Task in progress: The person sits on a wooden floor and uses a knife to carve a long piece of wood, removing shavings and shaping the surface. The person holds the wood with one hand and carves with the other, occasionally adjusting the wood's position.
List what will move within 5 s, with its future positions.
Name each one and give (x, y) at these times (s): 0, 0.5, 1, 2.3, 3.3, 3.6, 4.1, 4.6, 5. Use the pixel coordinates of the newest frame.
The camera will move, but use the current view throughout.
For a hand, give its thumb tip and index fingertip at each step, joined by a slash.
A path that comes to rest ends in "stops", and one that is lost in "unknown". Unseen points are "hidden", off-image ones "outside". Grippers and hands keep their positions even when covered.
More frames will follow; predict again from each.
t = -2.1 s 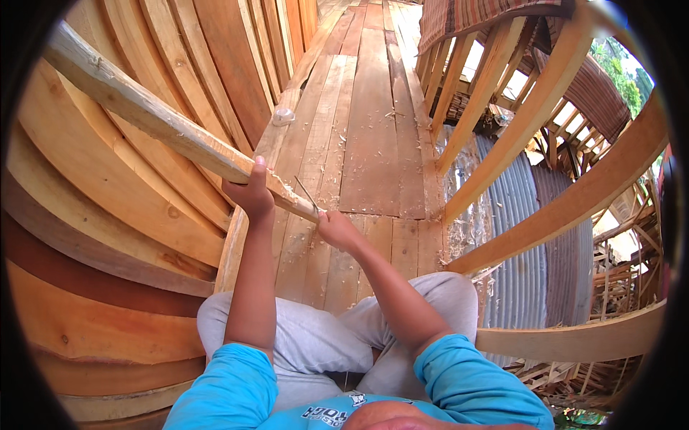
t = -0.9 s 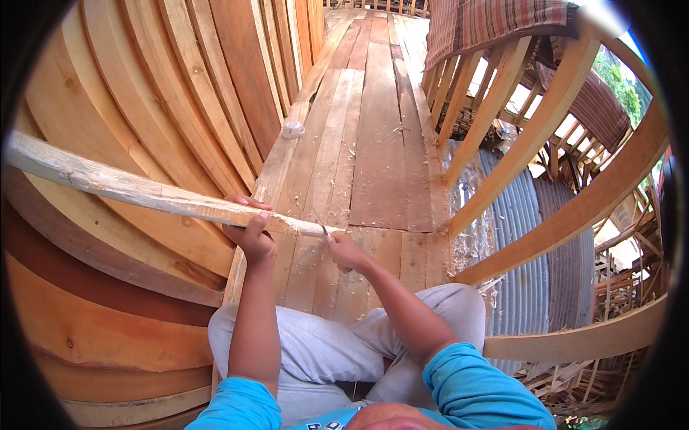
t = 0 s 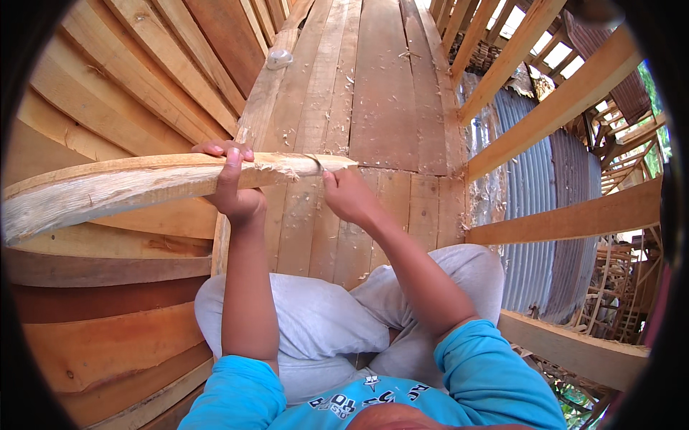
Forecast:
long tapered piece of wood: (181, 175) (197, 164) (195, 162) (196, 164) (183, 164) stops
knife with dark handle: (320, 167) (335, 159) (356, 160) (322, 153) (319, 154) (323, 156) (326, 152) (303, 164) (301, 162)
left hand: (236, 151)/(222, 144) (240, 144)/(220, 142) (243, 138)/(226, 141) (244, 158)/(224, 146) stops
right hand: (338, 171)/(342, 186) (337, 168)/(342, 187) (354, 165)/(356, 182) (332, 166)/(338, 190) (327, 166)/(333, 188) (325, 167)/(332, 185) (334, 165)/(339, 187) (322, 172)/(332, 195) (323, 173)/(332, 192)

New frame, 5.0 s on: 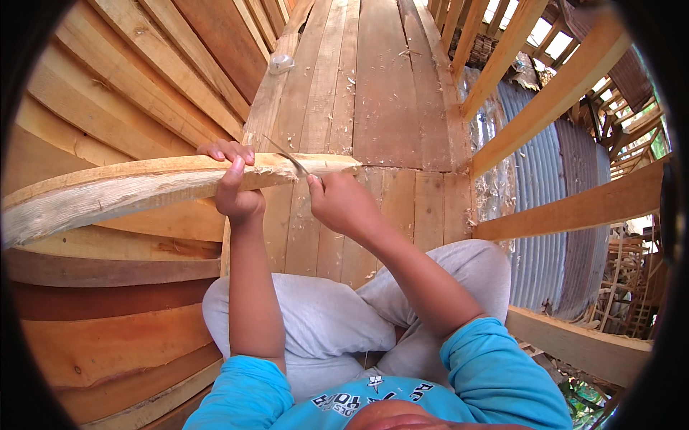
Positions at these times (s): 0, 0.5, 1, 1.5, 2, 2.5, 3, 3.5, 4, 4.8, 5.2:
knife with dark handle: (298, 167) (304, 163) (337, 160) (343, 160) (355, 163) (363, 165) (355, 164) (327, 163) (318, 163) (363, 170) (397, 148)
left hand: (237, 162)/(217, 153) (239, 160)/(220, 153) (240, 160)/(222, 152) (240, 159)/(223, 151) (242, 158)/(222, 148) (241, 157)/(222, 147) (240, 156)/(221, 149) (236, 149)/(218, 150) (234, 151)/(215, 152) (237, 149)/(217, 148) (215, 154)/(194, 149)
right hand: (320, 175)/(331, 194) (322, 173)/(332, 193) (342, 169)/(349, 185) (343, 169)/(350, 188) (354, 166)/(359, 183) (360, 168)/(365, 186) (354, 167)/(358, 188) (334, 167)/(340, 189) (326, 168)/(334, 188) (370, 170)/(375, 184) (398, 173)/(409, 163)

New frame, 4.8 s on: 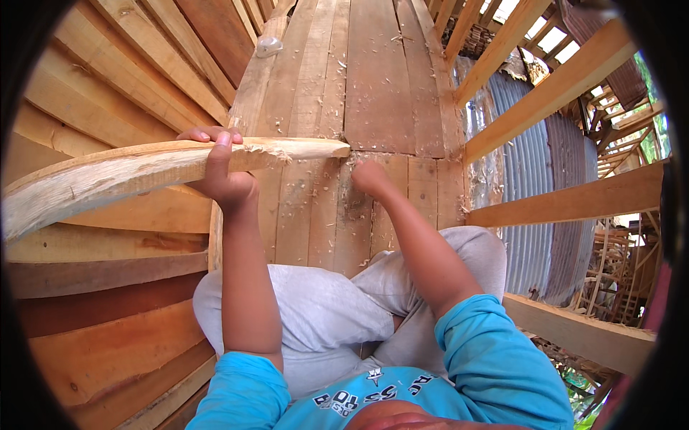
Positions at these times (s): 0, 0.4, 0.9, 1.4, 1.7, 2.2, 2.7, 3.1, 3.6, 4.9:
long tapered piece of wood: (174, 162) (159, 162) (143, 174) (143, 176) (144, 178) (145, 180) (146, 178) (144, 175) (156, 173) (156, 168)
knife with dark handle: (353, 156) (388, 134) (394, 141) stops
left hand: (226, 134)/(203, 134) (202, 140)/(179, 135) (181, 154)/(158, 143) (175, 153)/(152, 143) (170, 157)/(149, 146) (166, 160)/(146, 147) (170, 156)/(149, 145) (171, 155)/(150, 145) (175, 152)/(153, 142) (177, 148)/(156, 139)
right hand: (360, 156)/(365, 170) (389, 158)/(399, 149) (353, 174)/(347, 156) (335, 169)/(333, 161) (322, 189)/(324, 180) (349, 165)/(346, 165) (343, 190)/(342, 191) (342, 197)/(341, 198) (482, 121)/(485, 119) (348, 204)/(350, 198)

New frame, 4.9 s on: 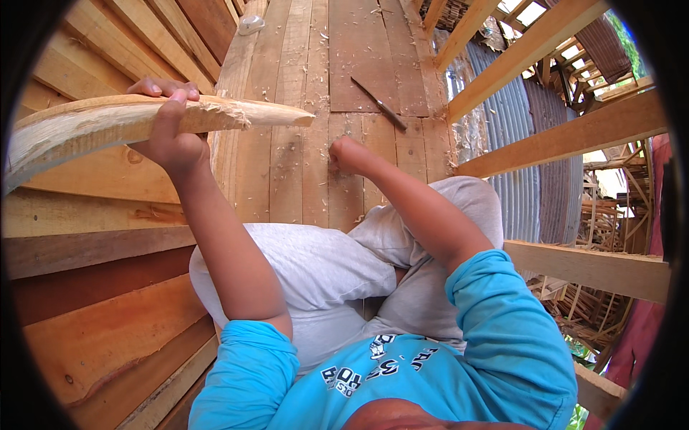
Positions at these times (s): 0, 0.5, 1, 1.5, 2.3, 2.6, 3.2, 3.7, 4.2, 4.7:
knife with dark handle: (379, 103) (379, 103) (379, 103) (379, 103) (379, 103) (379, 103) (379, 103) (366, 95) (423, 95) (404, 93)
right hand: (337, 168)/(338, 162) (419, 98)/(430, 99) (361, 219)/(363, 208) (348, 185)/(356, 185) (393, 109)/(404, 106) (372, 131)/(380, 127) (430, 95)/(436, 96) (378, 114)/(377, 99) (410, 105)/(422, 91) (405, 108)/(410, 106)

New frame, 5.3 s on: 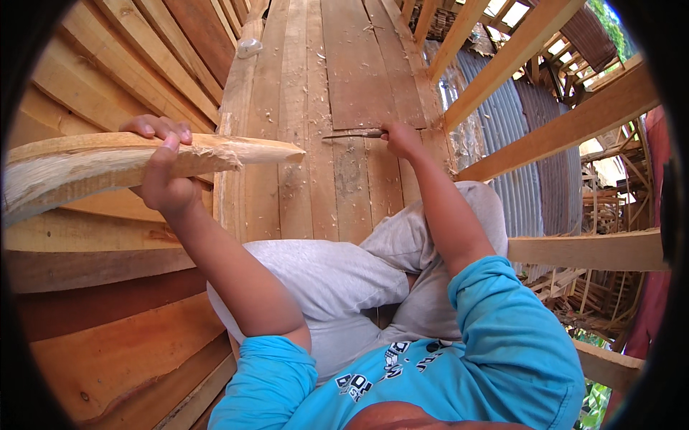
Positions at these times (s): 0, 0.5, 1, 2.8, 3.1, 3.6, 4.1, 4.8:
long tapered piece of wood: (151, 158) (152, 156) (153, 155) (155, 144) (154, 140) (152, 132) (164, 139) (166, 133)
knife with dark handle: (368, 133) (351, 152) (351, 118) (358, 119) (378, 112) (357, 107) (299, 123) (307, 136)
left hand: (171, 139)/(149, 127) (168, 144)/(150, 127) (170, 142)/(152, 125) (189, 134)/(169, 117) (194, 128)/(171, 116) (212, 116)/(188, 111) (219, 125)/(198, 113) (221, 125)/(200, 112)
right hand: (381, 143)/(380, 139) (367, 148)/(365, 144) (359, 134)/(361, 134) (370, 131)/(375, 129) (381, 133)/(387, 131) (362, 121)/(364, 124) (304, 146)/(310, 143) (306, 146)/(308, 165)

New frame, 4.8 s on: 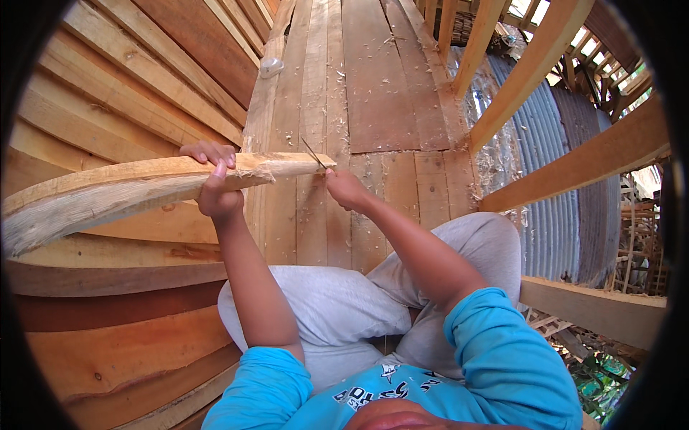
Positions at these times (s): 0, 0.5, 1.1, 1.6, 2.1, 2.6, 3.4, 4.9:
long tapered piece of wood: (172, 178) (169, 178) (175, 172) (161, 184) (168, 163) (168, 172) stops
knife with dark handle: (321, 163) (294, 160) (292, 160) (284, 167) (301, 159) (322, 162) (320, 162) (298, 164)
left hand: (220, 169)/(202, 157) (215, 169)/(198, 157) (221, 165)/(203, 154) (216, 170)/(197, 160) (230, 158)/(209, 145) (221, 162)/(202, 152) (219, 161)/(200, 149) (214, 161)/(197, 152)
right hand: (323, 172)/(326, 190) (305, 171)/(311, 179) (303, 166)/(315, 188) (293, 177)/(303, 192) (307, 167)/(313, 182) (321, 168)/(328, 183) (323, 166)/(329, 182) (311, 171)/(319, 186)

